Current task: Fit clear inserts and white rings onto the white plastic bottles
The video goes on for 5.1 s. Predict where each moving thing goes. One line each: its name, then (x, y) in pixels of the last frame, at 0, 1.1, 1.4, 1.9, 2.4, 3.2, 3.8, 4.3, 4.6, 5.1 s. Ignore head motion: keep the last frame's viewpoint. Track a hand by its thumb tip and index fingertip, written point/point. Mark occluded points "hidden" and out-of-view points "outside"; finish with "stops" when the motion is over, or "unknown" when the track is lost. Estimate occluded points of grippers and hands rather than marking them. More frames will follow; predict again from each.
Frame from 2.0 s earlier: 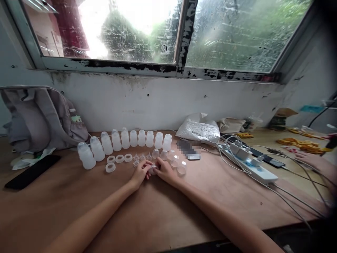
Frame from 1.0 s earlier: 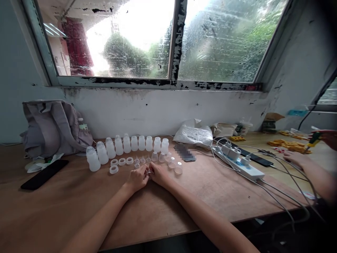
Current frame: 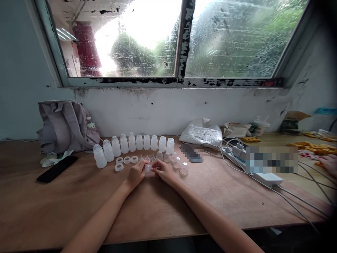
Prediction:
white plastic bottle: (140, 143) (144, 143) (150, 167) (146, 165) (146, 166) (146, 167) (146, 168) (145, 167) (144, 165) (149, 171)
white screw ring: (148, 169) (155, 159) (158, 157) (158, 158) (156, 160) (153, 159) (153, 162) (151, 160) (150, 158) (156, 166)
clear nipple insert: (148, 164) (154, 156) (161, 155) (161, 156) (159, 158) (156, 155) (156, 159) (154, 157) (153, 155) (159, 163)
clear dome cap: (184, 169) (184, 169) (184, 169) (184, 169) (184, 169) (184, 169) (184, 169) (184, 169) (177, 160) (165, 157)
left hand: (144, 166)/(149, 164) (143, 144)/(144, 142) (147, 164)/(148, 161) (149, 170)/(145, 160) (148, 171)/(146, 162) (145, 165)/(148, 165) (150, 175)/(149, 165) (148, 172)/(145, 160) (147, 170)/(143, 160) (150, 177)/(149, 165)
right hand: (151, 168)/(153, 167) (159, 159)/(160, 160) (165, 155)/(163, 159) (164, 154)/(162, 157) (162, 155)/(160, 157) (159, 159)/(155, 152) (156, 163)/(152, 158) (155, 160)/(155, 157) (181, 160)/(180, 159) (168, 151)/(166, 154)

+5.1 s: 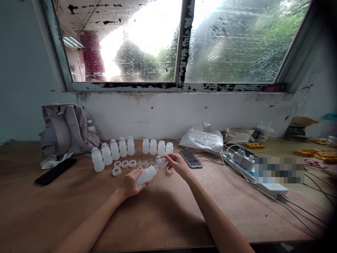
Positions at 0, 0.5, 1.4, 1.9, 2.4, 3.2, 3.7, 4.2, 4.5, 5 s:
white plastic bottle: (146, 176) (150, 181) (154, 176) (153, 177) (142, 145) (139, 147) stops
white screw ring: (153, 171) (158, 175) (157, 167) (154, 166) (142, 137) (139, 139) stops
white screw ring: (116, 171) (116, 171) (116, 171) (116, 171) (116, 171) (116, 171) (117, 170) (138, 171) (137, 174) (137, 176)
clear nipple insert: (140, 169) (140, 169) (140, 169) (140, 169) (140, 169) (140, 169) (140, 169) (138, 172) (137, 174) (137, 176)
clear dome cap: (162, 162) (163, 170) (158, 163) (154, 162) (141, 133) (139, 136) stops
left hand: (146, 183)/(146, 170) (152, 189)/(153, 176) (152, 180)/(155, 169) (152, 168)/(150, 158) (146, 137)/(144, 133) (142, 138)/(139, 133) (119, 171)/(118, 166) (140, 174)/(139, 168) (140, 178)/(140, 169) (140, 181)/(141, 172)
right hand: (165, 156)/(164, 160) (166, 163)/(160, 169) (163, 161)/(159, 160) (166, 158)/(162, 161) (164, 159)/(161, 162) (156, 167)/(154, 166) (144, 172)/(143, 171) unknown

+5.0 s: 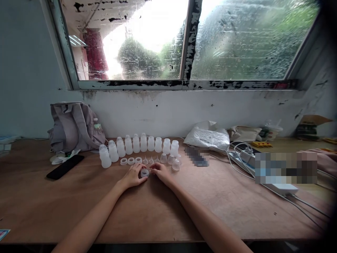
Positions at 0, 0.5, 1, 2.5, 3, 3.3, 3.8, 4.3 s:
white plastic bottle: (151, 143) (151, 143) (151, 143) (151, 143) (150, 144) (151, 152) (155, 165) (151, 167)
white screw ring: (144, 173) (145, 170) (149, 170) (137, 162) (136, 161) (140, 163) (139, 162) (142, 165)
clear nipple insert: (144, 173) (146, 169) (149, 169) (134, 162) (134, 161) (137, 163) (137, 162) (139, 164)
left hand: (147, 177)/(148, 169) (144, 165)/(143, 168) (145, 168)/(147, 167) (137, 159)/(137, 163) (136, 159)/(137, 162) (139, 161)/(139, 163) (138, 161)/(139, 162) (139, 161)/(139, 166)
right hand: (154, 170)/(150, 168) (148, 172)/(146, 168) (151, 169)/(152, 167) (154, 148)/(152, 141) (151, 142)/(150, 140) (153, 148)/(153, 145) (151, 170)/(155, 157) (149, 172)/(148, 160)

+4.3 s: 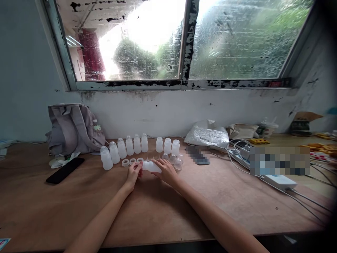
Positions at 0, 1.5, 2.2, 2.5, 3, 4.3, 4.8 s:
white plastic bottle: (154, 167) (155, 169) (161, 176) (153, 171) (152, 170) (147, 169) (143, 170)
white screw ring: (145, 166) (147, 166) (148, 169) (147, 167) (145, 168) (143, 159) (143, 159)
clear nipple insert: (142, 165) (144, 165) (144, 166) (144, 165) (143, 165) (141, 154) (143, 153)
clear dome cap: (178, 164) (178, 164) (178, 164) (178, 164) (178, 164) (174, 158) (173, 159)
left hand: (142, 162)/(142, 167) (144, 165)/(145, 162) (145, 165)/(144, 166) (145, 165)/(146, 164) (146, 166)/(147, 166) (143, 164)/(146, 161) (143, 164)/(146, 164)
right hand: (152, 173)/(151, 160) (153, 173)/(153, 162) (155, 170)/(154, 177) (151, 175)/(151, 163) (149, 175)/(148, 167) (171, 157)/(173, 155) (171, 159)/(172, 157)

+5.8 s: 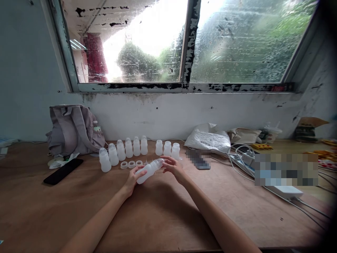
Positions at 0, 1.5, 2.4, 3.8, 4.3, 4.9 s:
white plastic bottle: (146, 173) (151, 147) stops
white screw ring: (155, 166) hidden (152, 140) stops
white screw ring: (139, 163) (139, 163) (136, 166) hidden (157, 177) (155, 175)
clear nipple insert: (147, 165) (147, 165) (146, 164) hidden (157, 180) (156, 173)
clear dome cap: (159, 163) hidden (152, 137) stops
left hand: (146, 170)/(146, 167) (136, 169)/(137, 163) (138, 168)/(138, 168) unknown
right hand: (164, 163)/(161, 157) (151, 139)/(151, 135) (146, 164)/(146, 162) unknown

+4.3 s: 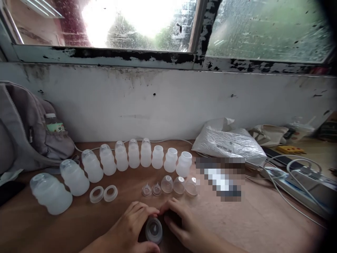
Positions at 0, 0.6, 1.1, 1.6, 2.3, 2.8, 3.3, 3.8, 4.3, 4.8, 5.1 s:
white plastic bottle: (157, 157) (157, 157) (157, 157) (157, 157) (157, 157) (157, 157) (156, 158) (153, 206) (146, 199) (148, 202) (150, 198)
white screw ring: (154, 231) (150, 228) (151, 210) (154, 208) (154, 209) (145, 208) (110, 198) (122, 202) (125, 201) (131, 211) (135, 210)
clear nipple insert: (154, 228) (150, 229) (151, 212) (154, 209) (150, 213) (139, 217) (99, 204) (110, 210) (116, 209) (120, 223) (125, 220)
left hand: outside/(160, 215) (149, 218)/(153, 222) (142, 199)/(146, 196) (150, 228)/(155, 209) (147, 209)/(144, 192) (142, 208)/(143, 200) (102, 193)/(109, 192) (115, 199)/(119, 197) (118, 201)/(122, 199) (125, 208)/(128, 204) (127, 210)/(127, 193)
right hand: (169, 219)/(161, 218) (165, 228)/(154, 215) (156, 204)/(160, 206) (159, 202)/(163, 203) (154, 204)/(156, 203) (151, 209)/(149, 202) (156, 160)/(154, 153) (162, 224)/(167, 202) (143, 230)/(146, 204) (150, 222)/(147, 205) (152, 218)/(151, 202)

